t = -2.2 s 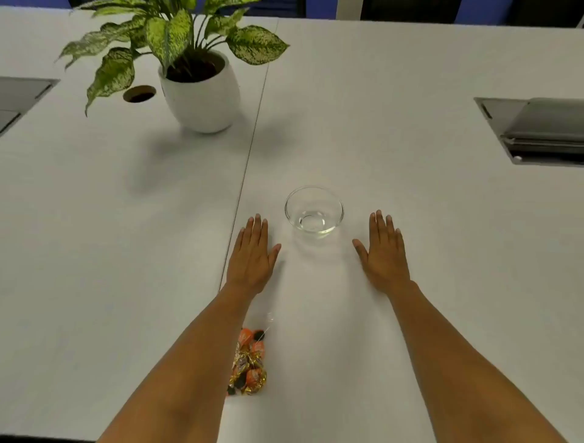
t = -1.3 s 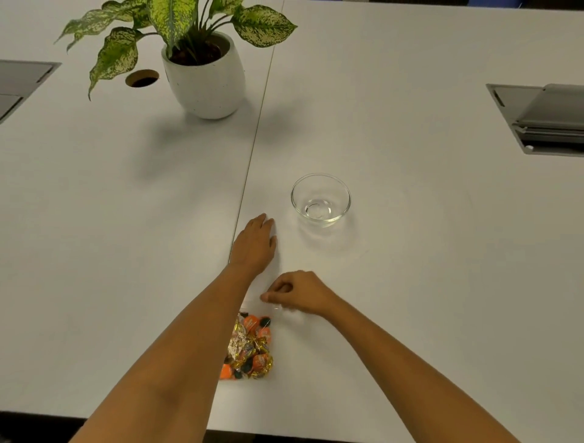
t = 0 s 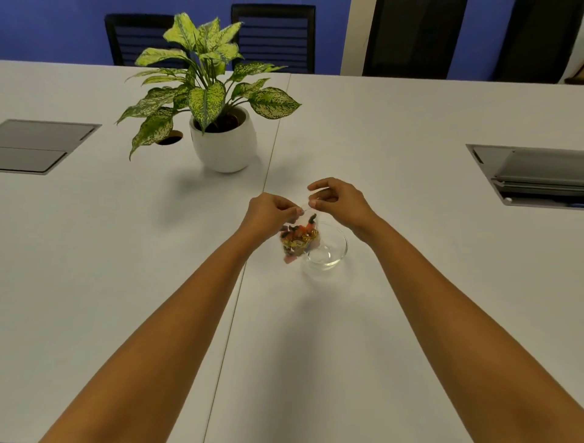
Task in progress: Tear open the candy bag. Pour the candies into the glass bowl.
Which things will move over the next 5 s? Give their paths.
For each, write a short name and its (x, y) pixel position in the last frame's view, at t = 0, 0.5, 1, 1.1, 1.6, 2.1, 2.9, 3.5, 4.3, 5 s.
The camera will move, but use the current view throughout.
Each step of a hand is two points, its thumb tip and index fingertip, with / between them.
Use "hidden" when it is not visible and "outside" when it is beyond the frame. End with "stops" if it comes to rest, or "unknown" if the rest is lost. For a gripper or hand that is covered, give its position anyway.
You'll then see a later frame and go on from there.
clear plastic candy bag: (299, 233) (305, 234) (309, 227) (308, 226) (307, 228) (302, 230) (312, 225) (311, 227) (317, 202) (334, 203)
orange, black and gold wrapped candies: (299, 239) (305, 241) (310, 235) (308, 233) (307, 234) (302, 236) (311, 229) (310, 230) (313, 206) (340, 212)
left hand: (302, 210)/(300, 210) (309, 211)/(302, 211) (307, 210)/(304, 201) (305, 201)/(306, 201) (302, 202)/(303, 205) (301, 198)/(300, 198) (289, 214)/(289, 213) (297, 204)/(295, 207) (296, 188)/(302, 175) (313, 171)/(311, 176)
right hand: (311, 201)/(309, 189) (306, 206)/(308, 210) (312, 199)/(308, 204) (310, 193)/(309, 203) (320, 198)/(319, 201) (311, 208)/(308, 214) (336, 212)/(335, 214) (335, 214)/(325, 214) (343, 215)/(344, 212) (360, 206)/(349, 206)

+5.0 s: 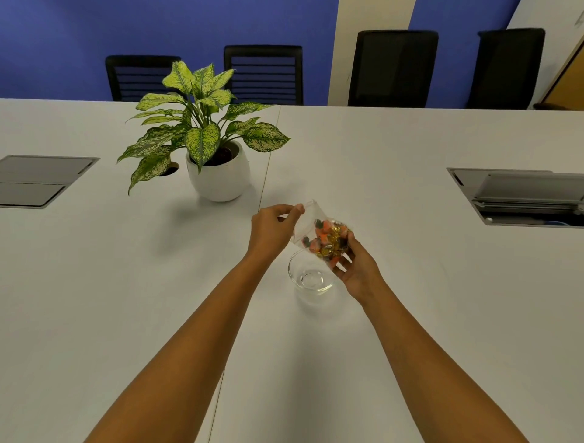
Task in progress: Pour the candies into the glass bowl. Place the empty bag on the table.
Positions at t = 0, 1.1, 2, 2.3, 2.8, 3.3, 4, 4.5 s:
clear plastic candy bag: (321, 234) (324, 253) (318, 236) (321, 240) (328, 253) (317, 287) (274, 352) (265, 392)
orange, black and gold wrapped candies: (328, 241) (329, 255) (311, 276) stops
left hand: (301, 204)/(300, 208) (298, 251)/(294, 249) (294, 237)/(293, 241) (297, 227)/(297, 230) (302, 230)/(300, 230) (287, 267)/(286, 260) (239, 341)/(243, 325) (223, 380)/(228, 368)
right hand: (347, 234)/(337, 234) (348, 233)/(342, 233) (342, 220)/(336, 220) (349, 221)/(342, 226) (360, 235)/(355, 243) (349, 269)/(343, 260) (310, 341)/(309, 328) (301, 375)/(296, 357)

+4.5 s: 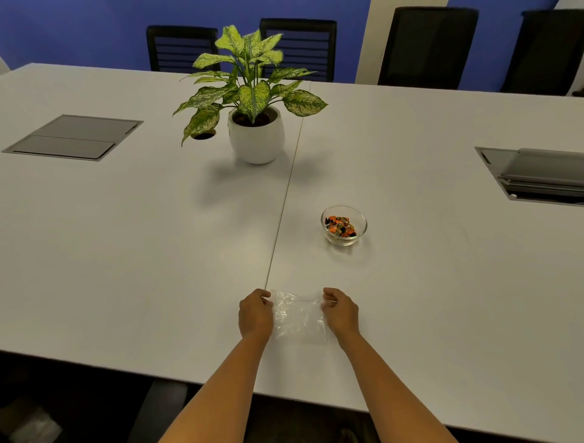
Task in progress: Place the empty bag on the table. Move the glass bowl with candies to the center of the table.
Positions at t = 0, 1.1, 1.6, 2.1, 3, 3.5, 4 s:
small glass bowl: (343, 225) (344, 223) (345, 221) (327, 177) (299, 169) stops
orange, black and gold wrapped candies: (340, 227) (342, 226) (342, 225) (325, 180) (297, 172) stops
left hand: (264, 302)/(268, 296) (342, 241)/(330, 210) (345, 244)/(328, 211) (326, 197)/(314, 167) (297, 186)/(289, 163) (295, 186)/(279, 163) (299, 187)/(293, 165)
right hand: (331, 305)/(326, 292) (350, 248)/(372, 217) (349, 242)/(356, 214) (332, 195)/(338, 169) (302, 185)/(309, 166) (303, 183)/(311, 163) (304, 182)/(315, 166)

